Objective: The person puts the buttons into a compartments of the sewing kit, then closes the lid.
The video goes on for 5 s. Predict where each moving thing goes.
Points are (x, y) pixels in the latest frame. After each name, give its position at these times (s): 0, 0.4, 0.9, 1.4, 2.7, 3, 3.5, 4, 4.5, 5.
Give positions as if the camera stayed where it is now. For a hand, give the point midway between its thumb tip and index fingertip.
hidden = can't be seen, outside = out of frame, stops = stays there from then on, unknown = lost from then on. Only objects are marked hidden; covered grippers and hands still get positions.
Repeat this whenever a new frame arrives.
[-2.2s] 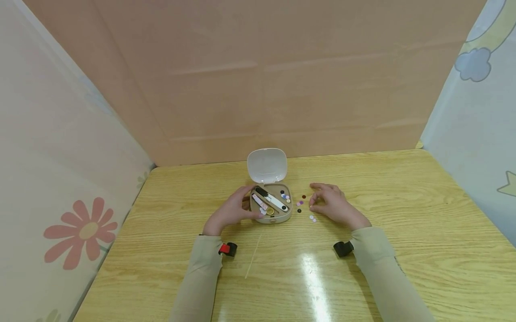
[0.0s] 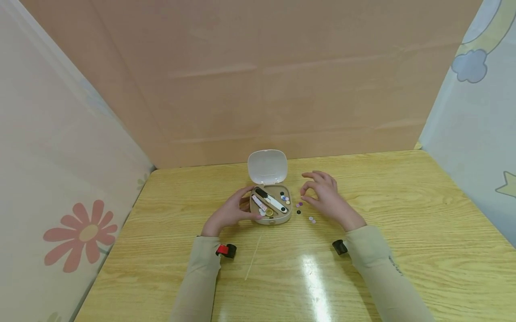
small yellow button: (302, 198) (297, 194) (290, 194) (284, 192) (280, 193) (279, 196) stops
right hand: (307, 199) (301, 197) (295, 197) (289, 197) (285, 196) (286, 196) (290, 194) (299, 194) (304, 201) (307, 204)

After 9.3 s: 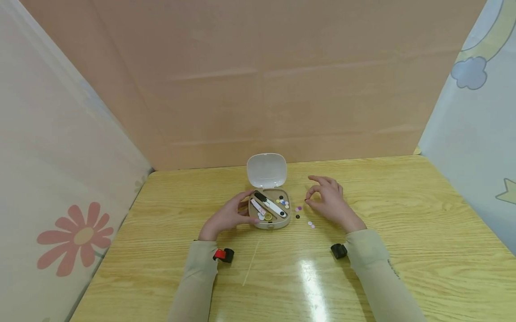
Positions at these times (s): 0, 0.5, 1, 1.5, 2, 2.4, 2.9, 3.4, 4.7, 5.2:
small dark red button: (305, 200) (304, 199) (299, 199) (293, 199) (287, 200) (286, 202) (284, 203) stops
right hand: (312, 204) (310, 202) (305, 201) (299, 201) (294, 203) (291, 204) (290, 204) (289, 204) (304, 204) (308, 210)

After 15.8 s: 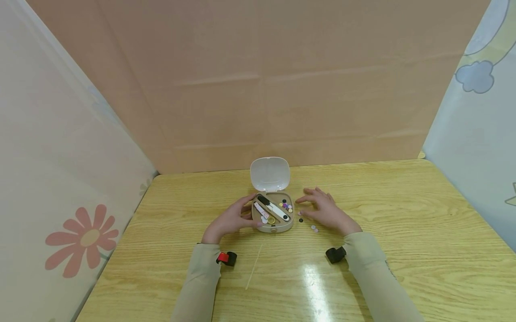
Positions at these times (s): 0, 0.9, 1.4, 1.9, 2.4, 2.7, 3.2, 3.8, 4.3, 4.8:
small light pink button: (300, 213) (300, 213) (300, 213) (300, 214) (301, 214) (301, 212) (300, 210) (301, 206) (299, 205) (294, 203)

